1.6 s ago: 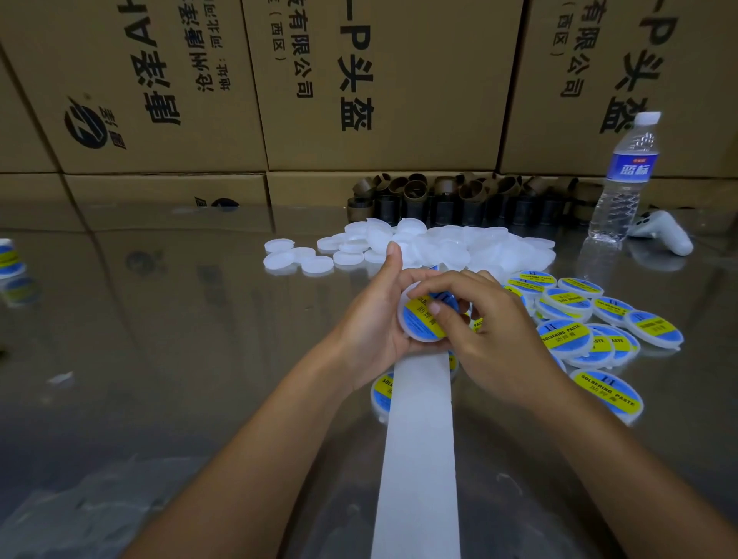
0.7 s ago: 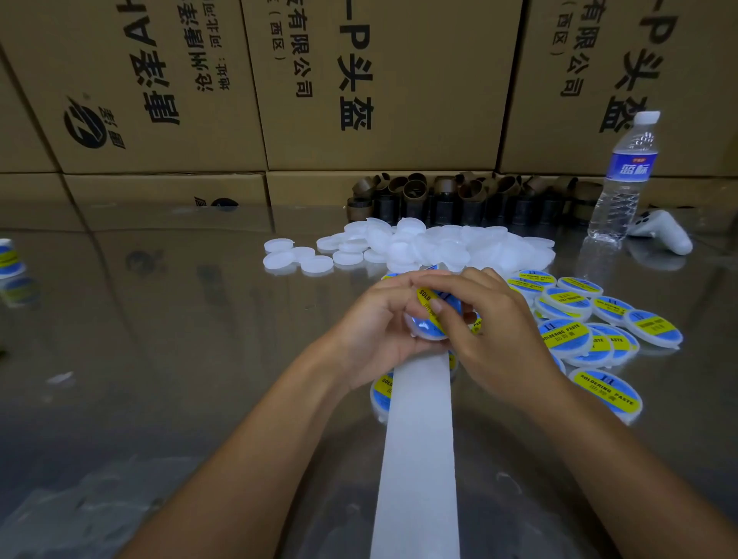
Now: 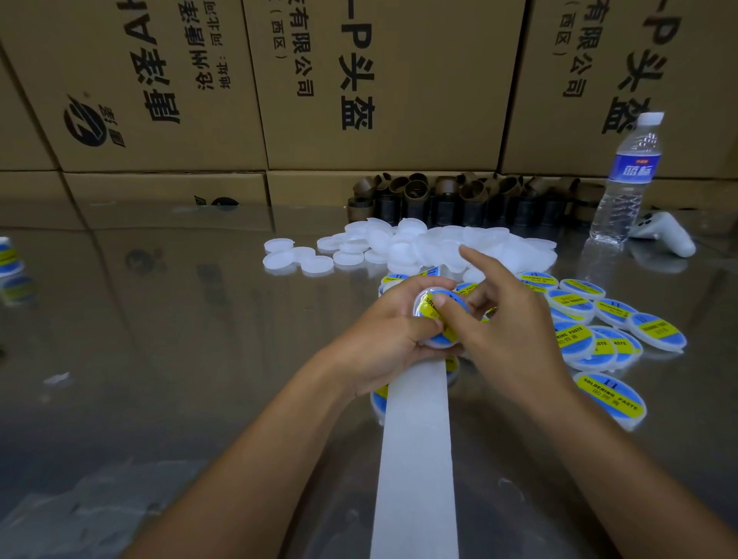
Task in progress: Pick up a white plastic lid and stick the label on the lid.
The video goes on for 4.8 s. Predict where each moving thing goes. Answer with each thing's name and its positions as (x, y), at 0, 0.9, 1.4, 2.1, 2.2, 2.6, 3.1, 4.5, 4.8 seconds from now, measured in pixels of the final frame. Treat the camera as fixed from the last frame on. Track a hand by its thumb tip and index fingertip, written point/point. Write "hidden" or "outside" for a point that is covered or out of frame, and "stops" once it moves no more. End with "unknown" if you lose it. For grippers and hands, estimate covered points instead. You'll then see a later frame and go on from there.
white plastic lid: (442, 317) (421, 289) (424, 294) (435, 275) (439, 271) (519, 278) (503, 287) stops
long white label backing strip: (415, 452) (415, 452) (415, 452) (415, 452) (415, 452) (418, 407) (417, 407) (420, 419) (420, 419)
round blue and yellow label: (442, 317) (421, 289) (424, 294) (435, 275) (439, 271) (519, 276) (503, 284) stops
round blue and yellow label: hidden (418, 326) (418, 326) (418, 326) (418, 326) (415, 311) (414, 312) hidden (425, 321)
left hand: (442, 328)/(465, 290) (422, 264)/(439, 254) (420, 261)/(450, 260) (435, 272)/(436, 276) (447, 286)/(440, 274) (403, 274)/(401, 257) (374, 281)/(379, 267) (485, 277)/(471, 270) (486, 226)/(489, 242)
right hand: (436, 292)/(452, 240) (431, 282)/(429, 298) (440, 271)/(427, 301) (450, 273)/(451, 267) (453, 272)/(454, 268) (537, 269)/(530, 270) (543, 291)/(542, 284) (537, 291)/(528, 273) (534, 289)/(528, 268)

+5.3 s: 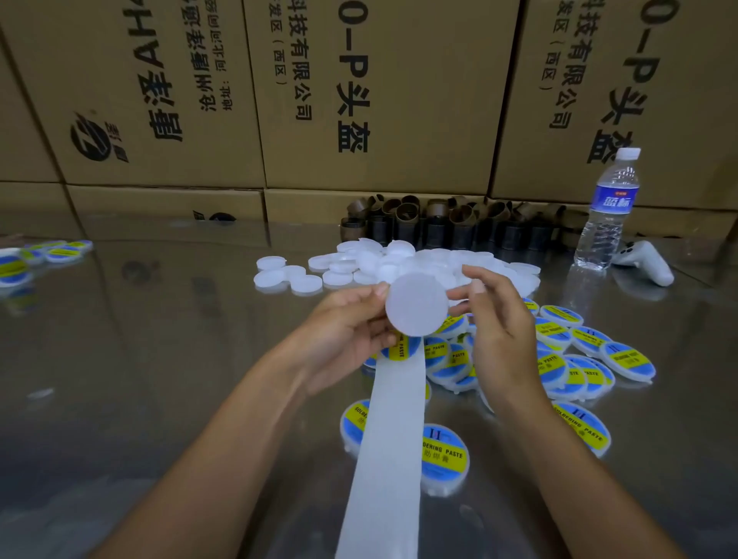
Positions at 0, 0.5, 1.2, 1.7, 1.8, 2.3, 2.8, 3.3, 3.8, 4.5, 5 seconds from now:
white plastic lid: (416, 304) (418, 330) (385, 307) (357, 316) (356, 320) (363, 325) (367, 329) (369, 333) (358, 327) (365, 319) (394, 333)
long white label backing strip: (387, 447) (387, 447) (387, 447) (394, 449) (397, 449) (392, 449) (394, 451) (395, 455) (387, 458) (388, 457) (389, 498)
round blue and yellow label: (399, 346) (399, 346) (399, 346) (405, 340) (409, 338) (410, 332) (414, 333) (417, 337) (402, 338) (457, 272) (409, 330)
round blue and yellow label: hidden hidden hidden (406, 307) (409, 306) (414, 300) (420, 300) (420, 307) (413, 308) (413, 323) hidden
left hand: (391, 292)/(414, 298) (389, 278)/(414, 301) (395, 281)/(410, 270) (367, 291)/(376, 279) (363, 292)/(374, 284) (393, 304)/(395, 298) (399, 309)/(400, 305) (402, 315)/(403, 309) (392, 308)/(387, 307) (356, 288)/(375, 289) (392, 292)/(429, 305)
right hand: (468, 281)/(456, 268) (421, 304)/(425, 297) (408, 308)/(427, 319) (399, 340)/(416, 304) (404, 339)/(425, 300) (409, 338)/(410, 313) (414, 336)/(419, 303) (413, 340)/(416, 316) (411, 312)/(413, 349) (453, 302)/(473, 258) (417, 319)/(398, 304)

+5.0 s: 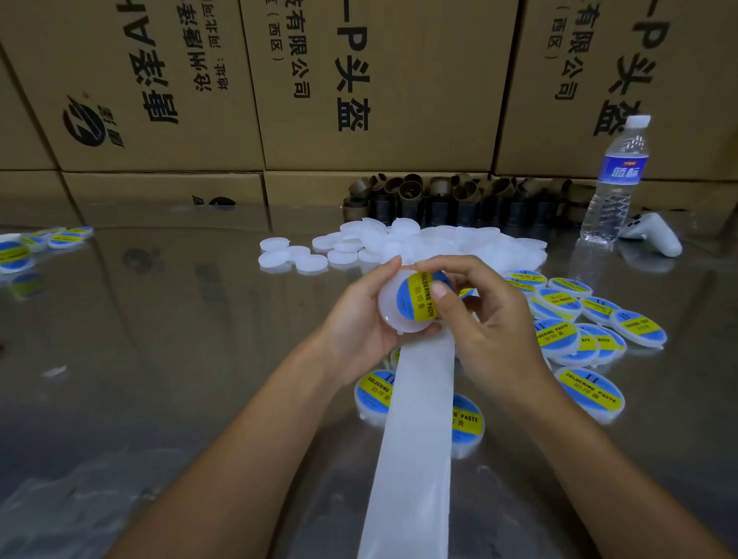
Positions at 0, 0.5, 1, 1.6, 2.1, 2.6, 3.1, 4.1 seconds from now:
white plastic lid: (406, 302) (415, 313) (417, 315) (418, 316) (419, 316) (420, 315) (422, 297) (437, 287)
round blue and yellow label: (423, 296) (420, 314) (422, 317) (421, 318) (420, 318) (419, 315) (422, 297) (437, 286)
left hand: (403, 260)/(441, 273) (409, 264)/(453, 288) (413, 265)/(459, 292) (416, 267)/(460, 292) (403, 263)/(455, 289) (402, 248)/(458, 291) (424, 252)/(459, 264) (450, 297)/(450, 277)
right hand: (431, 284)/(413, 269) (420, 300)/(396, 290) (419, 302)/(394, 296) (420, 303)/(395, 295) (418, 306)/(396, 289) (418, 302)/(431, 233) (437, 270)/(439, 271) (460, 266)/(456, 280)

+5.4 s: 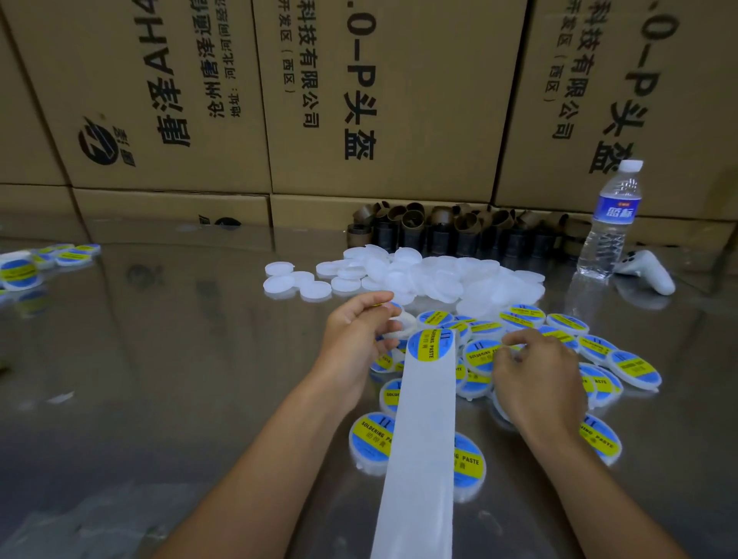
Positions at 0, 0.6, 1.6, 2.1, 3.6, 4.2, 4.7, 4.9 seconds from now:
white plastic lid: hidden hidden (401, 274) (424, 322) (385, 309) (397, 338) stops
long white label backing strip: (421, 440) (421, 440) (421, 440) (421, 440) (410, 457) (430, 440) stops
round blue and yellow label: (430, 343) (430, 343) (430, 343) (430, 343) (417, 369) (452, 323) (446, 334) (446, 336)
left hand: (391, 306)/(394, 296) (382, 274)/(386, 271) (384, 269)/(390, 261) (429, 326)/(447, 316) (395, 282)/(400, 269) (413, 299)/(427, 310) (429, 320)/(433, 318) (430, 324)/(437, 321)
right hand: (509, 346)/(505, 336) (465, 317)/(455, 318) (479, 311)/(472, 315) (431, 318)/(421, 303) (423, 341)/(428, 326) (461, 324)/(469, 299) (447, 326)/(453, 303) (446, 328)/(453, 309)

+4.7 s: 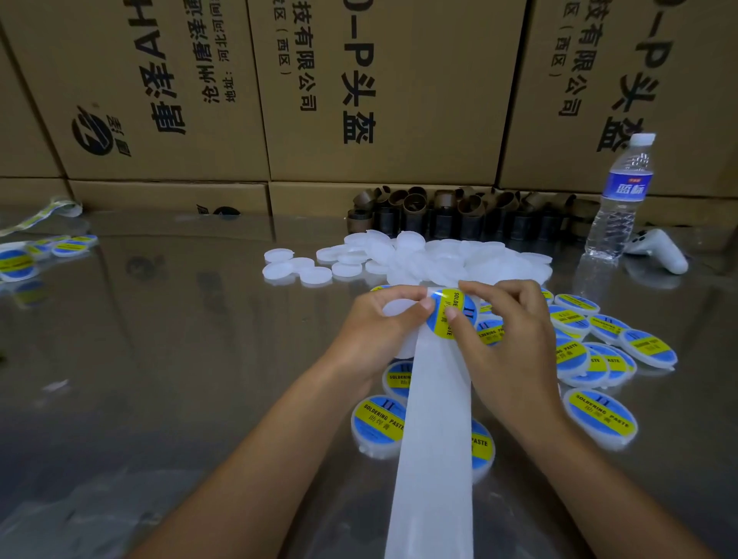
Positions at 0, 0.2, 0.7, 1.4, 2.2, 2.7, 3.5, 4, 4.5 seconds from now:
white plastic lid: (400, 323) (400, 323) (398, 322) (393, 325) (378, 320) (390, 301) (425, 315) (428, 321) (431, 324)
long white label backing strip: (436, 429) (436, 429) (432, 428) (431, 432) (431, 464) stops
round blue and yellow label: (451, 313) (451, 315) (448, 315) (438, 330) (496, 255) (492, 253) (439, 323) stops
left hand: (433, 299)/(437, 297) (434, 303)/(442, 300) (433, 301)/(445, 296) (420, 295)/(434, 306) (375, 268)/(381, 291) (383, 268)/(401, 270) (415, 275)/(445, 286) (422, 281)/(455, 298) (425, 285)/(458, 300)
right hand: (452, 304)/(458, 281) (450, 307)/(458, 288) (447, 308)/(449, 290) (434, 306)/(444, 316) (487, 280)/(507, 257) (478, 281)/(506, 243) (440, 311)/(419, 308) (438, 314)/(416, 301) (438, 317)/(416, 310)

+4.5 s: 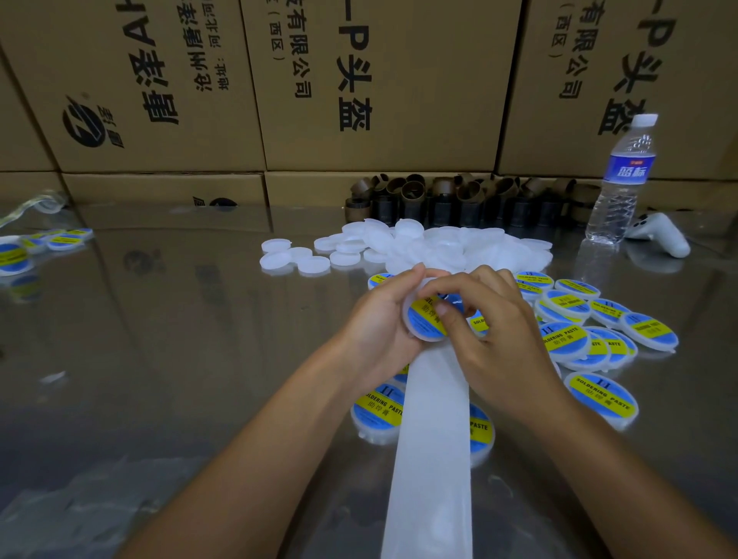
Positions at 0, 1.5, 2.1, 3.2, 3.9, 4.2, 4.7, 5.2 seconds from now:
white plastic lid: (430, 309) (446, 309) (439, 306) (445, 283) (437, 274) (438, 276) (495, 298) (482, 315)
round blue and yellow label: (436, 313) (446, 305) (439, 306) (445, 282) (437, 272) (438, 276) (495, 295) (482, 312)
left hand: (424, 269)/(457, 285) (453, 331)/(474, 284) (455, 296)/(464, 277) (434, 266)/(445, 282) (444, 284)/(440, 276) (429, 268)/(437, 276) (392, 263)/(398, 260) (340, 258)/(344, 252)
right hand: (437, 301)/(414, 295) (450, 287)/(427, 264) (457, 277)/(478, 251) (452, 273)/(445, 273) (446, 281)/(454, 262) (452, 278)/(457, 264) (517, 288)/(510, 273) (503, 287)/(506, 277)

